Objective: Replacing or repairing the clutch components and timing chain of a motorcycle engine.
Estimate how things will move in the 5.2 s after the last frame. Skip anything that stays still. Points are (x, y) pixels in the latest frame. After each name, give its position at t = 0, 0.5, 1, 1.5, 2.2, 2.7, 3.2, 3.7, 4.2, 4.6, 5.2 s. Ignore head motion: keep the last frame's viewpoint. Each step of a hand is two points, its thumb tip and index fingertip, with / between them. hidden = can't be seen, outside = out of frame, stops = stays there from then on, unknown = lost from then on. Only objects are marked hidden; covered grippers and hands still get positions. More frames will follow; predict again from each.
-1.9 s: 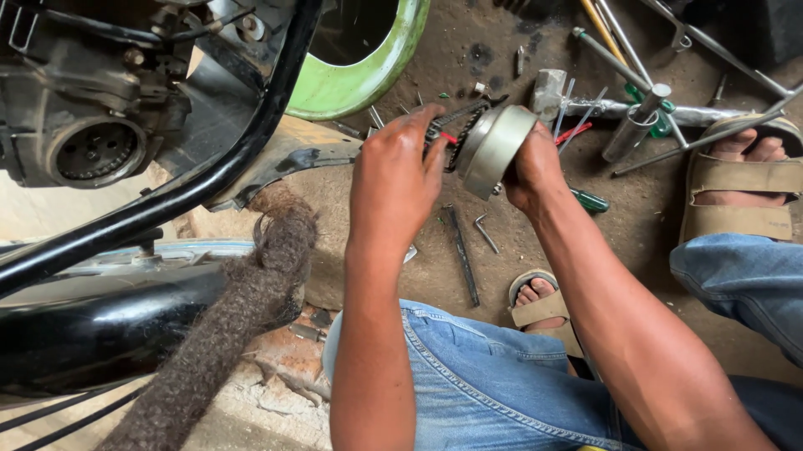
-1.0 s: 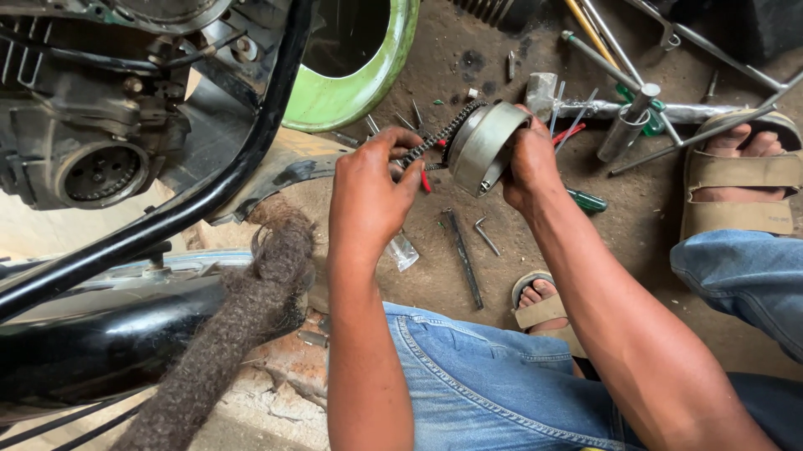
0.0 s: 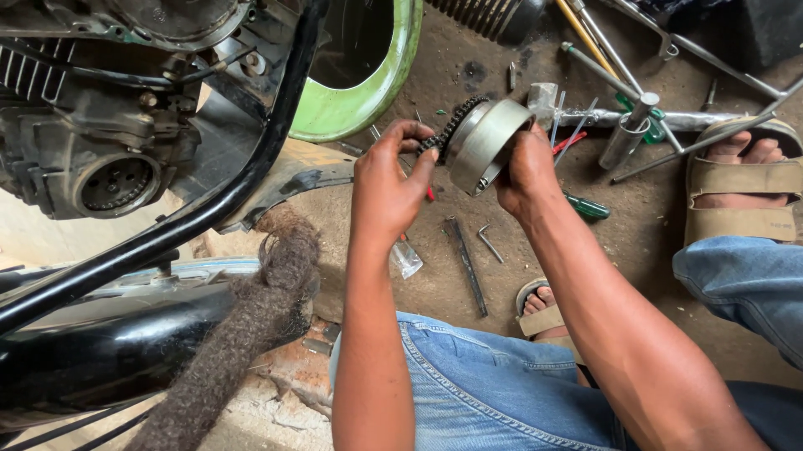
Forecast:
silver metal flywheel rotor: (486, 145) (485, 147) (486, 146) (471, 151) (421, 159) (399, 167) (386, 172) (348, 182) (324, 158) (281, 120) (86, 84)
dark metal chain loop with small sprocket: (448, 129) (444, 134) (439, 126) (420, 118) (347, 131) (286, 159) (257, 172) (188, 178) (129, 124) outside hidden
left hand: (431, 154)/(425, 137) (439, 178)/(422, 155) (430, 159)/(411, 147) (401, 137)/(380, 124) (329, 155)/(304, 140) (264, 185)/(234, 170) (234, 201)/(197, 181) (168, 210)/(113, 211) (86, 169)/(32, 167) outside unknown
right hand: (504, 114)/(489, 108) (507, 122)/(497, 110) (505, 131)/(499, 115) (490, 146)/(484, 118) (440, 157)/(432, 118) (413, 172)/(406, 140) (402, 176)/(394, 149) (383, 183)/(355, 146) (342, 164)/(323, 110) (306, 142)/(273, 87) (121, 121)/(39, 70)

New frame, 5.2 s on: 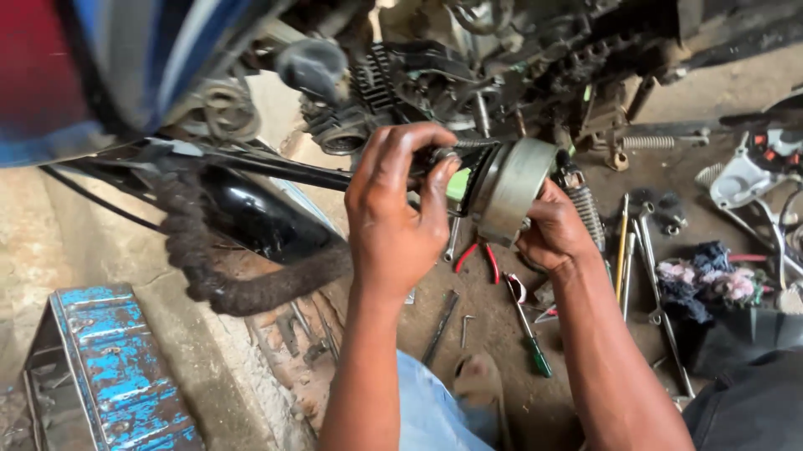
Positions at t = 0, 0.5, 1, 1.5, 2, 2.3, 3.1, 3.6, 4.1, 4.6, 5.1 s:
silver metal flywheel rotor: (512, 188) (505, 186) (497, 174) (487, 175) (480, 158) (472, 151) (480, 151) (482, 156) (477, 147) (452, 128) (456, 127)
dark metal chain loop with small sprocket: (467, 150) (450, 129) (446, 119) (431, 135) (419, 121) (419, 108) (428, 105) (430, 106) (420, 99) (409, 96) (405, 91)
left hand: (445, 158)/(437, 144) (434, 136)/(413, 120) (408, 130)/(392, 118) (383, 165)/(396, 122) (381, 143)/(386, 109) (388, 127)/(393, 94) (406, 116)/(407, 90) (404, 113)/(401, 98) (397, 109)/(391, 99) (390, 104)/(383, 96) (385, 101)/(382, 94)
right hand: (510, 206)/(501, 167) (510, 192)/(509, 166) (500, 180)/(518, 144) (504, 182)/(510, 139) (499, 160)/(494, 117) (497, 149)/(484, 107) (503, 146)/(491, 108) (500, 151)/(493, 112) (492, 140)/(488, 105) (472, 107)/(461, 86) (472, 109)/(461, 85)

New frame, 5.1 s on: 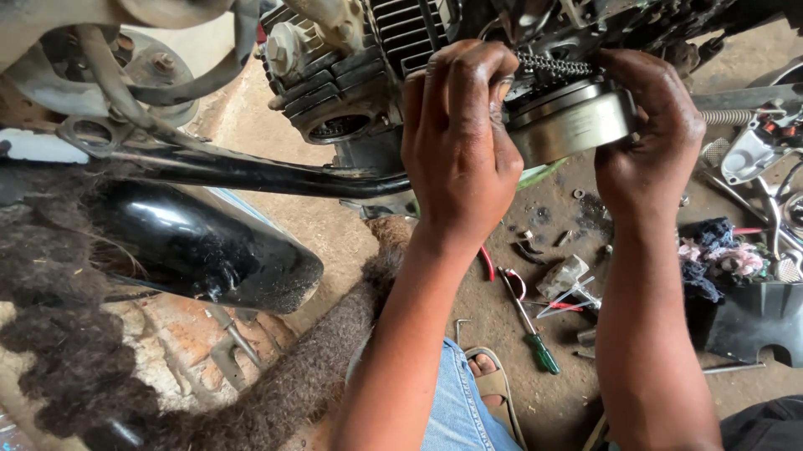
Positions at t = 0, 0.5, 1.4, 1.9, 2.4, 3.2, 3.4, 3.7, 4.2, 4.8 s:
silver metal flywheel rotor: (570, 121) (571, 123) (585, 140) (591, 129) (609, 131) (616, 133) (622, 133) (622, 136) (628, 138) (693, 145)
dark metal chain loop with small sprocket: (551, 65) (553, 67) (570, 90) (582, 72) (609, 74) (617, 68) (624, 66) (625, 71) (633, 72) (617, 80)
left hand: (491, 81)/(502, 68) (491, 76)/(498, 69) (520, 98)/(525, 86) (530, 89)/(532, 84) (551, 85)/(549, 77) (559, 81)/(539, 86) (567, 79)/(540, 82) (566, 83)/(552, 83) (571, 81)/(550, 83) (554, 94)/(532, 83)
right hand: (600, 95)/(600, 55) (593, 113)/(619, 76) (582, 175)/(641, 147) (576, 171)/(654, 141) (552, 173)/(688, 142) (566, 173)/(688, 143) (562, 174)/(693, 144) (554, 177)/(695, 144) (559, 177)/(696, 140) (613, 172)/(725, 138)

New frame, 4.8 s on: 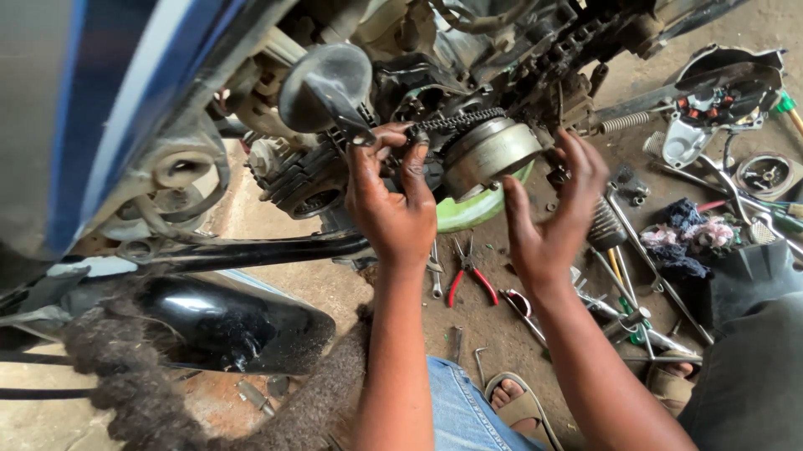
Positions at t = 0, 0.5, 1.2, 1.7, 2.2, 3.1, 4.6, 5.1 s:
dark metal chain loop with small sprocket: (455, 121) (468, 115) (473, 120) (477, 123) (471, 124) (468, 126) (466, 116) (450, 112)
left hand: (419, 141)/(399, 140) (417, 148)/(408, 141) (417, 147)/(415, 141) (422, 143)/(423, 138) (414, 144)/(419, 137) (416, 149)/(414, 150) (432, 137)/(416, 116) (427, 131)/(410, 107)
right hand: (496, 178)/(560, 134) (439, 142)/(433, 129) (444, 141)/(444, 146) (443, 149)/(446, 149) (450, 167)/(456, 149) (436, 154)/(442, 141) (464, 160)/(453, 130) (487, 149)/(476, 116)

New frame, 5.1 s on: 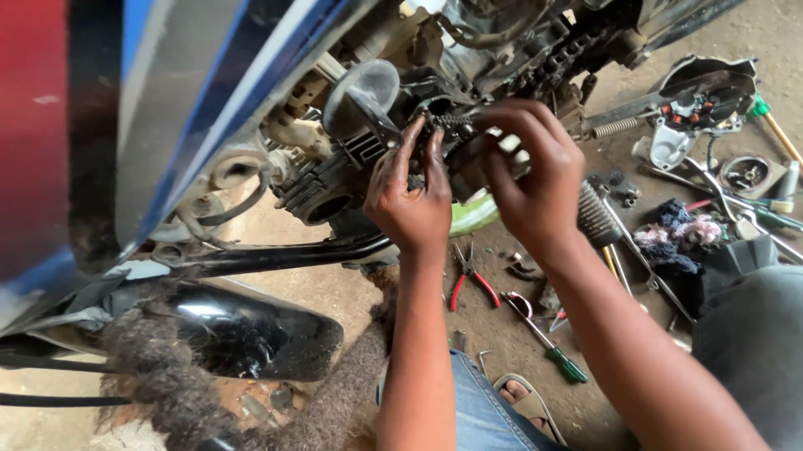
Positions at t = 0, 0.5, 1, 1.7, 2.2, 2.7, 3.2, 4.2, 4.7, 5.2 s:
silver metal flywheel rotor: (492, 158) hidden hidden hidden (481, 179) (480, 182) (481, 169) (481, 157) (481, 150) (471, 149)
dark metal chain loop with small sprocket: (454, 120) (437, 118) (438, 123) (442, 129) (455, 126) stops
left hand: (434, 138)/(418, 116) (430, 140)/(413, 132) (430, 140)/(413, 134) (429, 133)/(402, 148) (438, 161)/(406, 173) (474, 219)/(429, 178) (472, 192)/(423, 164) (464, 189)/(418, 154) (467, 189)/(423, 157) (461, 186)/(417, 155)
right hand: (491, 153)/(480, 123) (457, 137)/(451, 107) (455, 137)/(448, 112) (459, 123)/(461, 112) (527, 167)/(516, 131) (507, 191)/(492, 130) (504, 171)/(497, 127) (499, 158)/(506, 113) (517, 108)/(505, 100) (509, 102)/(493, 97)

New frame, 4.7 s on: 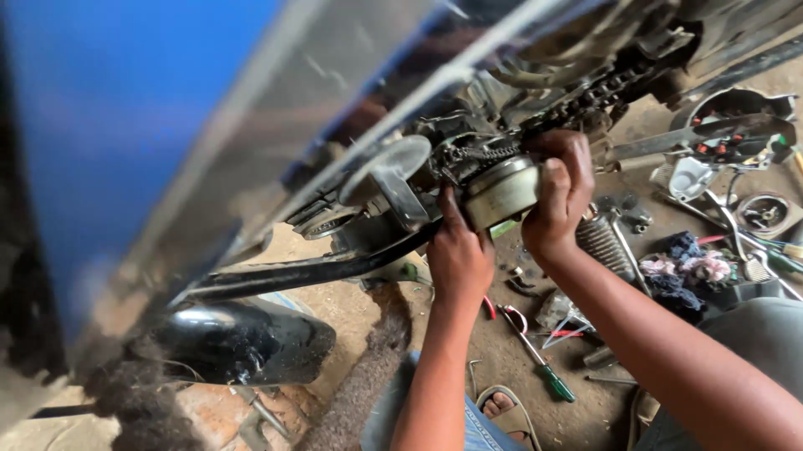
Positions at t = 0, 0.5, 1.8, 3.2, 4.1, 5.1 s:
left hand: (480, 224)/(440, 184) (474, 219)/(434, 180) (480, 212)/(454, 222) (460, 230)/(447, 241) (480, 223)/(456, 232) (468, 219)/(445, 227)
right hand: (552, 165)/(538, 146) (544, 155)/(526, 141) (543, 188)/(551, 171) (573, 194)/(577, 163) (600, 176)/(601, 142) (581, 183)/(589, 166)

